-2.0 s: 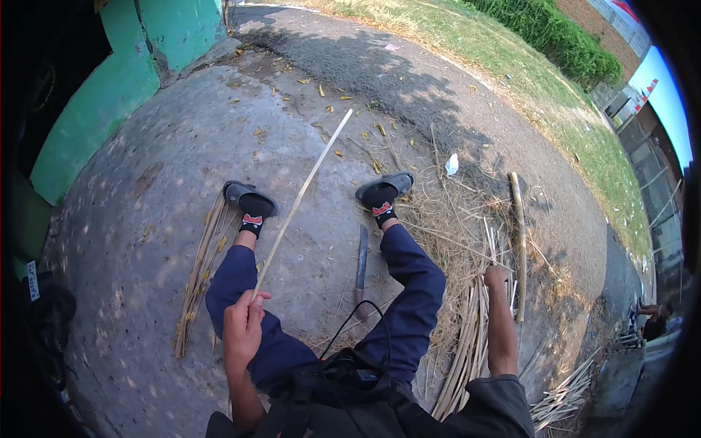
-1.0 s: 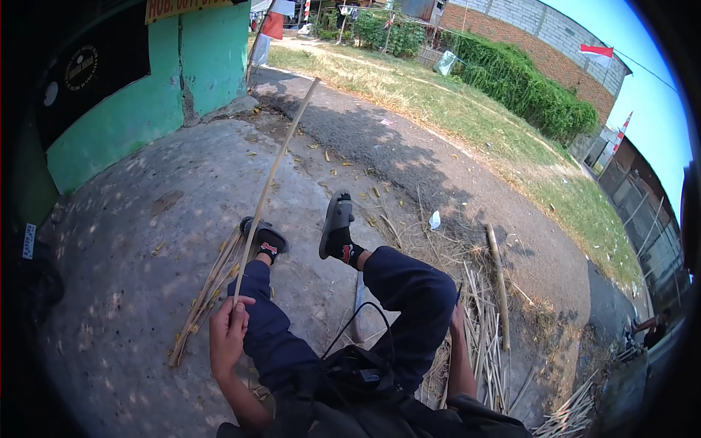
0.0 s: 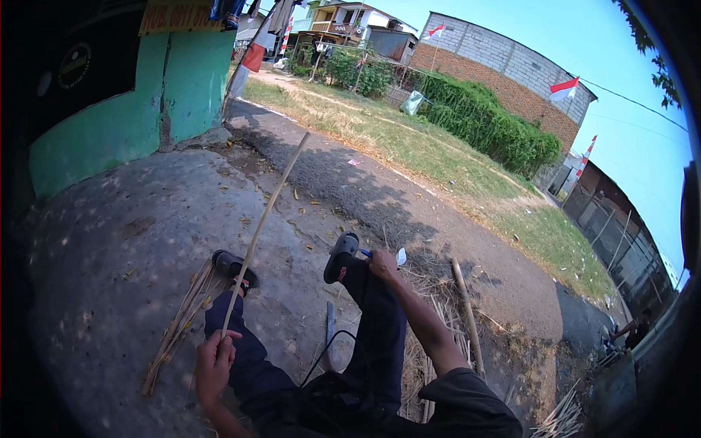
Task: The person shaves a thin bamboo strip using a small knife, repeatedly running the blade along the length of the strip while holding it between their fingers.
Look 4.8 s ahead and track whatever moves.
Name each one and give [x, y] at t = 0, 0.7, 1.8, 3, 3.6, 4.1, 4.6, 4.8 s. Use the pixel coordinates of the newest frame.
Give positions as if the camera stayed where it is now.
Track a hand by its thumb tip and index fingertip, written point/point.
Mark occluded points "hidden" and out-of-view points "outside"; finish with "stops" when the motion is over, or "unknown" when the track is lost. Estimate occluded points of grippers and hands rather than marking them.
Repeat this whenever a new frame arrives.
thin bamboo strip: [255, 237] [251, 251] [268, 243] [271, 249] [273, 248] [256, 244] [249, 251] [250, 250]
blue utility knife: [367, 253] [375, 293] [370, 289] [381, 280] [272, 297] [277, 264] [293, 276] [353, 259]
left hand: [228, 338]/[238, 340] [231, 335]/[238, 336] [246, 310]/[252, 316] [251, 315]/[256, 320] [257, 326]/[261, 331] [241, 329]/[246, 333] [232, 331]/[240, 334] [230, 328]/[237, 331]
right hand: [368, 261]/[370, 259] [377, 297]/[379, 295] [366, 292]/[376, 292] [379, 284]/[384, 285] [263, 302]/[268, 306] [273, 267]/[279, 270] [283, 277]/[287, 285] [345, 261]/[339, 264]

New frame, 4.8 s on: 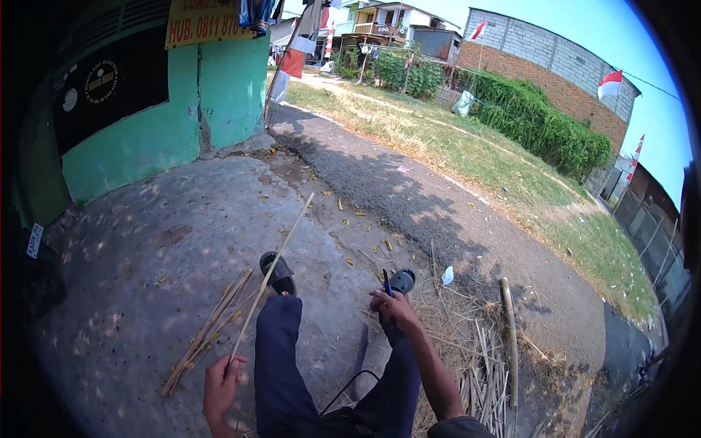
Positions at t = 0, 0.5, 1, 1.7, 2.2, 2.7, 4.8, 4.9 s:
thin bamboo strip: [265, 281] [342, 292] [370, 307] [360, 309] [349, 326] [371, 307] [360, 318] [362, 317]
blue utility knife: [388, 289] [447, 343] [357, 356] [349, 352] [403, 302] [371, 328] [374, 334] [382, 331]
left hand: [235, 361]/[244, 364] [302, 356]/[310, 354] [329, 366]/[334, 370] [324, 360]/[324, 369] [313, 372]/[312, 379] [331, 359]/[332, 368] [320, 366]/[326, 362] [321, 367]/[326, 363]
right hand: [378, 292]/[372, 294] [444, 340]/[438, 347] [350, 362]/[358, 353] [343, 357]/[352, 353] [397, 304]/[402, 309] [365, 333]/[369, 327] stops

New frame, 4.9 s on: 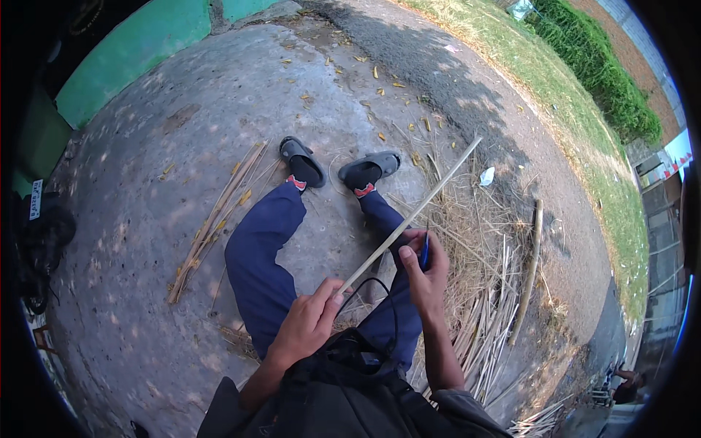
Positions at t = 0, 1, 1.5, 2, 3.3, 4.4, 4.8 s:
thin bamboo strip: [402, 227] [405, 234] [388, 248] [392, 292] [392, 280] [387, 271] [404, 250]
blue utility knife: [425, 251] [390, 269] [443, 239] [502, 196] [489, 212] [528, 214] [391, 283]
left hand: [339, 295]/[346, 287] [361, 281]/[360, 289] [348, 294]/[346, 304] [347, 324]/[343, 331] [351, 312]/[349, 321] [345, 310]/[345, 315] [355, 295]/[357, 301]
right hand: [401, 250]/[406, 236] [380, 275]/[392, 268] [438, 242]/[441, 242] [502, 205]/[495, 213] [483, 220]/[476, 226] [525, 218]/[507, 221] [383, 292]/[393, 281]

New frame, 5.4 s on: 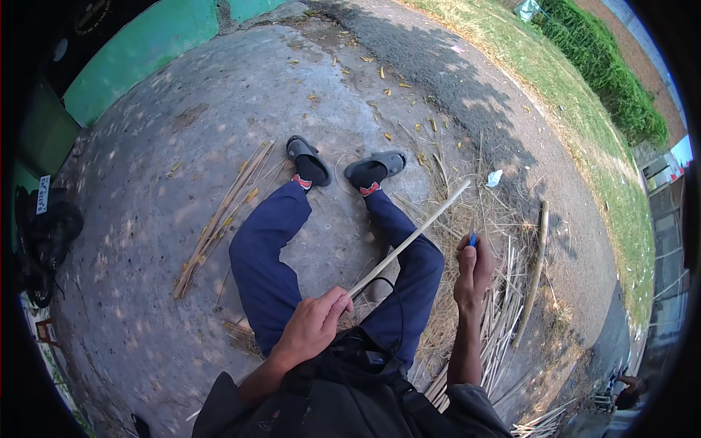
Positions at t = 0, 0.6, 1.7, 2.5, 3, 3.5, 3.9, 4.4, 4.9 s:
thin bamboo strip: [386, 262] [390, 248] [396, 239] [388, 257] [378, 270] [376, 249] [398, 245] [372, 246] [404, 238]
blue utility knife: [473, 240] [395, 260] [389, 263] [389, 274] [453, 222] [433, 244] [399, 262] [488, 208] [391, 269]
left hand: [345, 299]/[345, 308] [350, 294]/[347, 298] [353, 288]/[352, 292] [355, 288]/[355, 290] [350, 300]/[348, 303] [340, 288]/[339, 288] [350, 295]/[349, 296] [332, 287]/[332, 296] [353, 285]/[352, 304]
right hand: [467, 245]/[461, 248] [385, 268]/[397, 263] [391, 260]/[403, 257] [379, 284]/[390, 274] [448, 225]/[451, 231] [430, 247]/[433, 244] [394, 265]/[405, 259] [493, 209]/[475, 217] [382, 277]/[394, 272]

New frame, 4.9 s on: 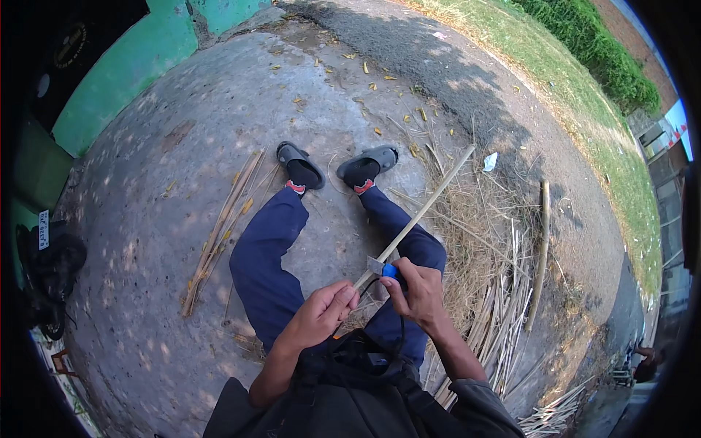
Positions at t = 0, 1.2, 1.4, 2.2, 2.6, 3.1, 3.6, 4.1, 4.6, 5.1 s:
thin bamboo strip: [400, 238] [386, 239] [385, 228] [375, 235] [357, 223] [386, 251] [316, 256] [301, 200] [306, 175] [242, 163]
blue utility knife: [389, 270] [416, 256] [387, 259] [411, 239] [380, 260] [378, 287] [507, 182] [333, 272] [311, 251] [259, 239]
left hand: [351, 290]/[352, 310] [341, 286]/[345, 294] [334, 281]/[338, 288] [331, 266]/[335, 270] [312, 279]/[318, 292] [340, 313]/[336, 324] [287, 319]/[291, 329] [319, 301]/[289, 292] [310, 280]/[286, 269] [263, 265]/[232, 263]
right hand: [380, 279]/[393, 272] [404, 263]/[411, 253] [373, 271]/[384, 257] [399, 243]/[398, 242] [362, 273]/[375, 255] [370, 296]/[381, 282] [503, 182]/[488, 185] [337, 275]/[331, 271] [317, 253]/[312, 249] [430, 340]/[421, 348]

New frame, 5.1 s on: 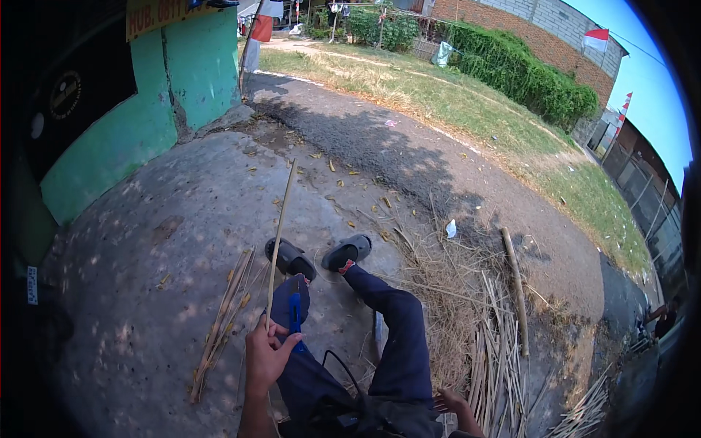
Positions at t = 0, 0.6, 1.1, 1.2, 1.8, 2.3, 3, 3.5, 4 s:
thin bamboo strip: [275, 257] [273, 257] [281, 258] [296, 251] [289, 257] [290, 246] [298, 244] [353, 258] [356, 256]
blue utility knife: [295, 315] [293, 310] [297, 313] [307, 310] [304, 316] [306, 309] [316, 310] [355, 315] [369, 310]
left hand: [300, 335]/[274, 336] [301, 330]/[284, 325] [306, 331]/[287, 326] [306, 331]/[288, 326] [305, 338]/[286, 333] [305, 332]/[283, 328] [317, 331]/[296, 328] [356, 334]/[337, 321] [357, 321]/[348, 316]
right hand: [438, 388]/[432, 398] [416, 391]/[413, 399] [417, 396]/[415, 403] [419, 396]/[418, 402] [418, 401]/[418, 405] [418, 417]/[418, 419] [418, 430]/[423, 428] [463, 321]/[456, 321] [374, 300]/[358, 302]

